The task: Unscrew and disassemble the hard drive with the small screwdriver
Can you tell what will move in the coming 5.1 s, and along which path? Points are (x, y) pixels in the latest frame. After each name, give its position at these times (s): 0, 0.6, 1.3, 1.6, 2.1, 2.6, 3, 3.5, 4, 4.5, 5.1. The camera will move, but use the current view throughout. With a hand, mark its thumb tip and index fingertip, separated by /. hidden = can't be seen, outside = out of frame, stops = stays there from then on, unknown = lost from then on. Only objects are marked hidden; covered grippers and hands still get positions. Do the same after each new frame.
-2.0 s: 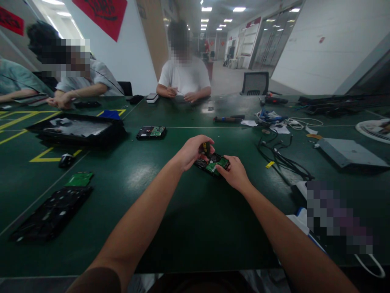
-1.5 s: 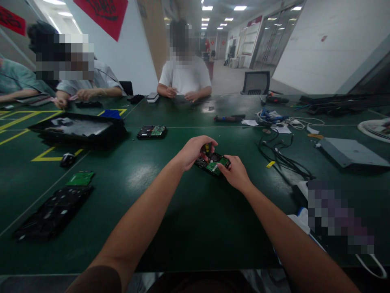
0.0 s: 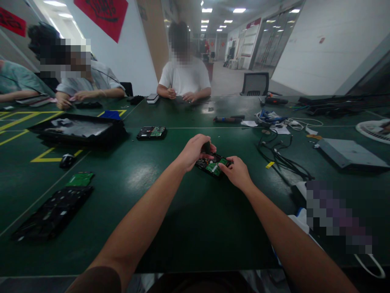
small black and yellow screwdriver: (207, 148) (205, 148) (207, 149) (207, 149) (209, 150) (209, 151) (208, 151) (208, 150) (208, 149) (206, 146) (209, 139)
left hand: (211, 137)/(212, 141) (209, 138)/(212, 143) (211, 139)/(215, 145) (211, 139)/(211, 142) (214, 139)/(215, 142) (215, 142)/(218, 145) (214, 141)/(216, 146) (214, 139)/(215, 144) (213, 139)/(212, 142) (210, 138)/(213, 137) (212, 141)/(218, 131)

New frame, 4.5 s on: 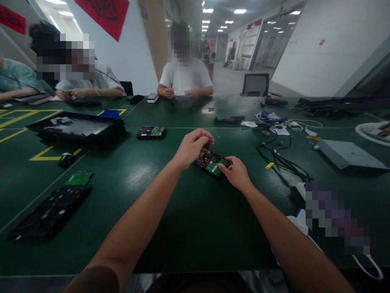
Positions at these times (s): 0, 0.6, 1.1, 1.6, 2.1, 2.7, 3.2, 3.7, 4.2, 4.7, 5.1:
left hand: (210, 138)/(213, 138) (212, 141)/(218, 131) (214, 143)/(221, 137) (219, 144)/(216, 141) (215, 139)/(210, 138) (212, 139)/(212, 141) (212, 141)/(215, 143) (216, 142)/(219, 146) (213, 141)/(216, 147) (214, 141)/(215, 146) (214, 141)/(212, 142)

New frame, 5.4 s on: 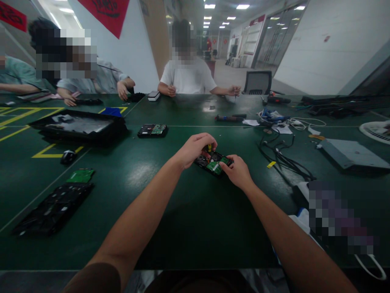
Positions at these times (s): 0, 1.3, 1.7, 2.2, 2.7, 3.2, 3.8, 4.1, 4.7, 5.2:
right hand: (222, 162)/(226, 158) (221, 162)/(226, 158) (222, 162)/(226, 158) (222, 162)/(226, 157) (222, 162)/(227, 158) (221, 162)/(226, 158) (222, 162)/(226, 158) (222, 162)/(227, 157) (221, 162)/(222, 159) (219, 164)/(218, 161)

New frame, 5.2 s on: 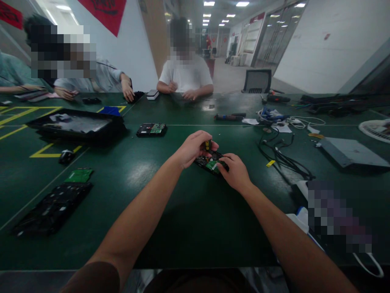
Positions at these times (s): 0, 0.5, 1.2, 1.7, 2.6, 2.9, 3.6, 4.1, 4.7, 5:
right hand: (219, 163)/(217, 160) (216, 169)/(217, 162) (217, 176)/(216, 162) stops

